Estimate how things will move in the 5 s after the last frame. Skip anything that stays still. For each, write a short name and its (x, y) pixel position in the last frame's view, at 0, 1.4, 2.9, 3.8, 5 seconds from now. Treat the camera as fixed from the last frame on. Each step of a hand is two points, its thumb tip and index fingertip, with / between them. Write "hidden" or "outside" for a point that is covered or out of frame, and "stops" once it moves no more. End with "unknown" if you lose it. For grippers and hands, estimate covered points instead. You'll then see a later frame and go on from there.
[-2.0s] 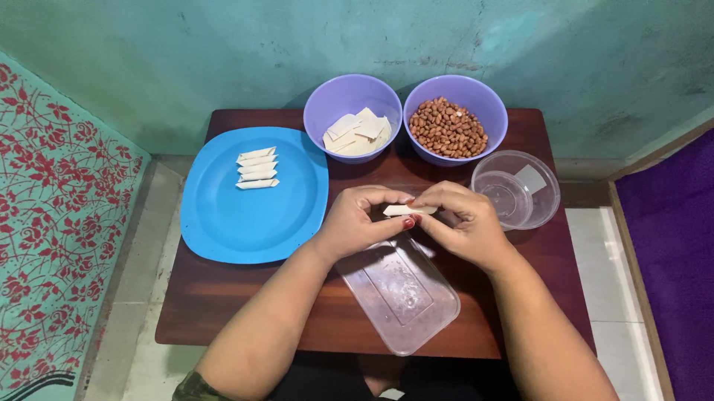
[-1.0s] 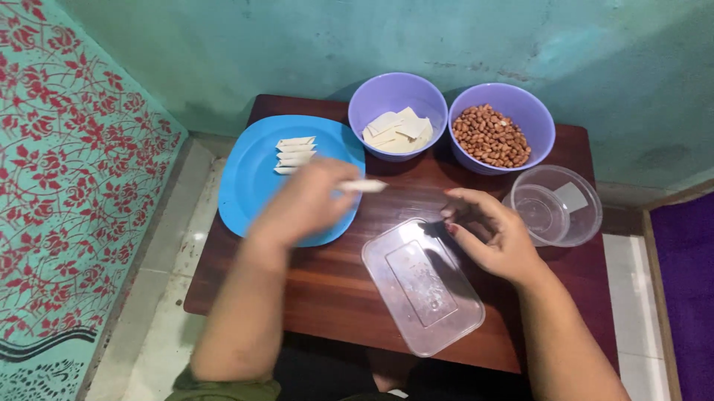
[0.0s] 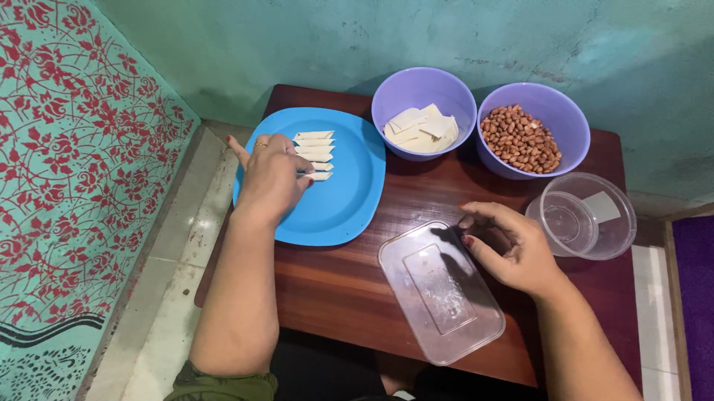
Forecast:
left hand: (307, 182)/(310, 174) (305, 178)/(306, 171) (265, 158)/(259, 141) (402, 131)/(408, 123) (413, 233)/(421, 227)
right hand: (458, 237)/(459, 209) (459, 239)/(454, 225) (456, 241)/(452, 232) (461, 235)/(457, 229) (464, 248)/(470, 207)

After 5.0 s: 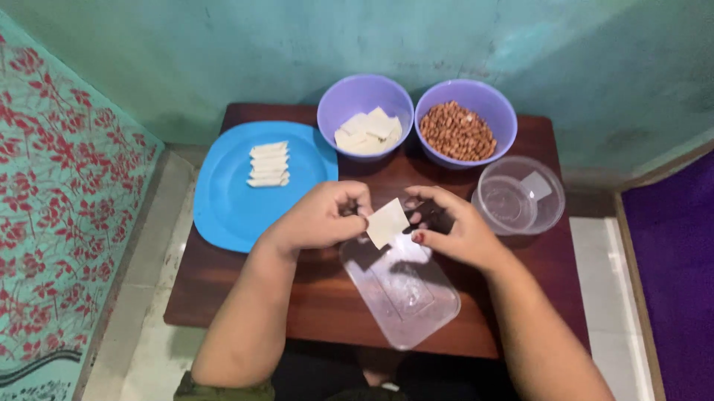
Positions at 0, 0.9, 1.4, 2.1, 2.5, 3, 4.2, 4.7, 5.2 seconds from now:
white square pastry wrapper: (387, 223) (403, 280) (406, 289) (403, 287) (402, 296) (404, 289) stops
left hand: (359, 227)/(364, 220) (375, 271)/(377, 271) (379, 281)/(380, 274) (375, 267)/(374, 247) (392, 260)/(397, 257) (395, 259)/(403, 252) (402, 250)/(401, 248) (401, 247)/(396, 247) (393, 254)/(394, 249)
right hand: (412, 236)/(414, 199) (423, 273)/(407, 256) (446, 308)/(429, 291) (418, 312)/(413, 291) (408, 328)/(409, 301) (410, 317)/(417, 288) (483, 168)/(481, 163) (458, 138)/(456, 140) (461, 183)/(458, 169)

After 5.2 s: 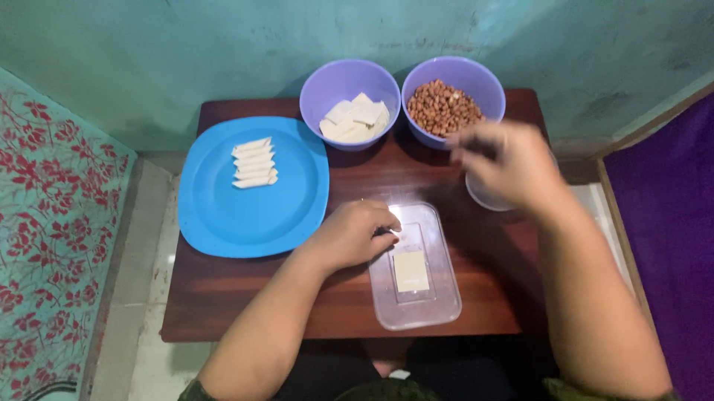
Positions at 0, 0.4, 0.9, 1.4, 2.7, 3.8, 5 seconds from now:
left hand: (395, 239)/(395, 233) (392, 288)/(396, 280) (402, 308)/(405, 290) (419, 303)/(410, 307) (412, 306)/(407, 291) (414, 297)/(407, 295) (410, 291)/(407, 296)
right hand: (458, 158)/(454, 144) (420, 288)/(413, 273) (425, 293)/(417, 280) (428, 292)/(419, 275) (421, 299)/(412, 276) (427, 297)/(417, 277) (421, 299)/(419, 292)

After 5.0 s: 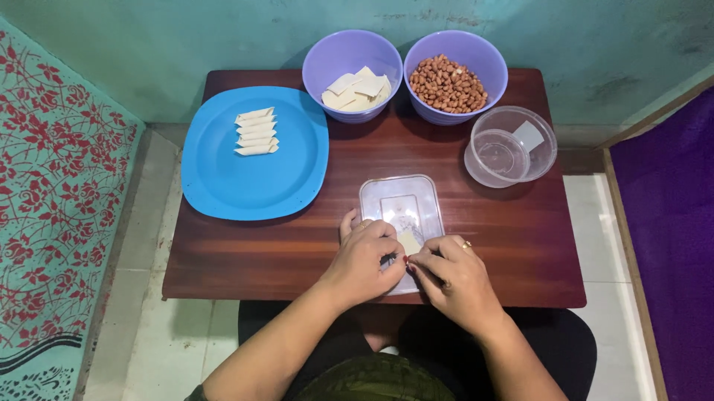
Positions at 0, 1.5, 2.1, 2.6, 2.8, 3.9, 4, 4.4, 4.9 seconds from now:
right hand: (412, 266)/(410, 259) (417, 273)/(415, 261) (415, 264)/(414, 260) (417, 263)/(415, 258) (419, 266)/(412, 255) (415, 258)/(413, 253) (415, 258)/(413, 252) (418, 259)/(415, 253) (473, 219)/(461, 211)

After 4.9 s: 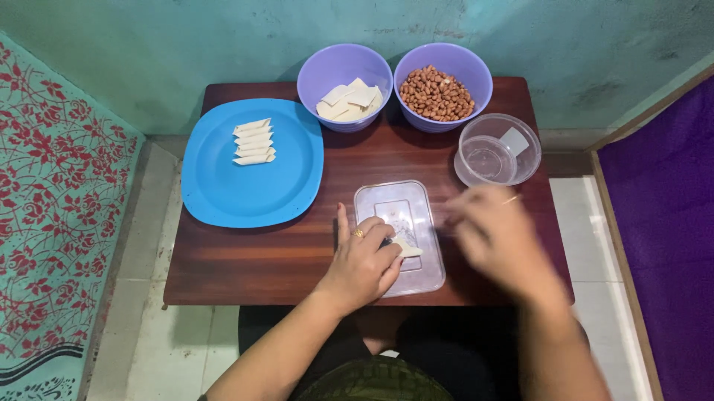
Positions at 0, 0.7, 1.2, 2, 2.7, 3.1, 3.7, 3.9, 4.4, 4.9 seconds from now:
white square pastry wrapper: (404, 250) (404, 256) (403, 256) (403, 257) (404, 255) (403, 257) (403, 254) (405, 253) (408, 249) (403, 228)
left hand: (400, 258)/(396, 254) (393, 257)/(395, 255) (394, 257)/(398, 260) (392, 256)/(397, 260) (385, 258)/(397, 259) (386, 256)/(398, 257) (400, 261)/(395, 257) (407, 257)/(394, 254) (403, 256)/(397, 251) (399, 235)/(393, 227)
right hand: (462, 223)/(451, 215) (511, 159)/(510, 157) (437, 269)/(410, 258) (428, 282)/(407, 256) (431, 277)/(408, 246) (419, 279)/(396, 245) (407, 272)/(411, 260) (412, 260)/(413, 252) (425, 243)/(421, 227) (421, 247)/(419, 216)

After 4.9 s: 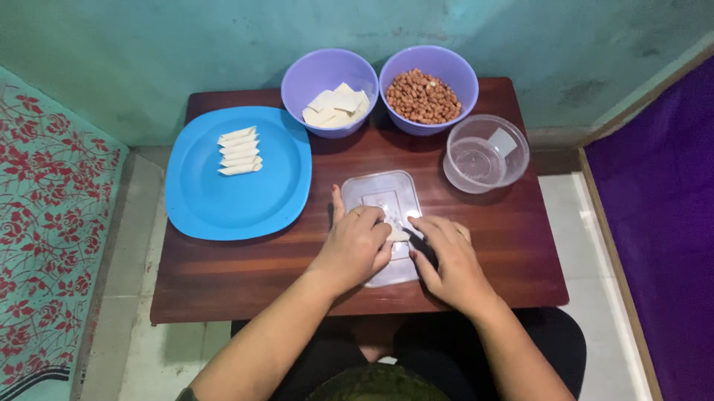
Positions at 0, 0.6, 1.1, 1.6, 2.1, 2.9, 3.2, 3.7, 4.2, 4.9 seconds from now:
right hand: (413, 252)/(410, 221) (412, 274)/(416, 228) (404, 234)/(395, 214) (401, 244)/(387, 219) (400, 242)/(387, 217) stops

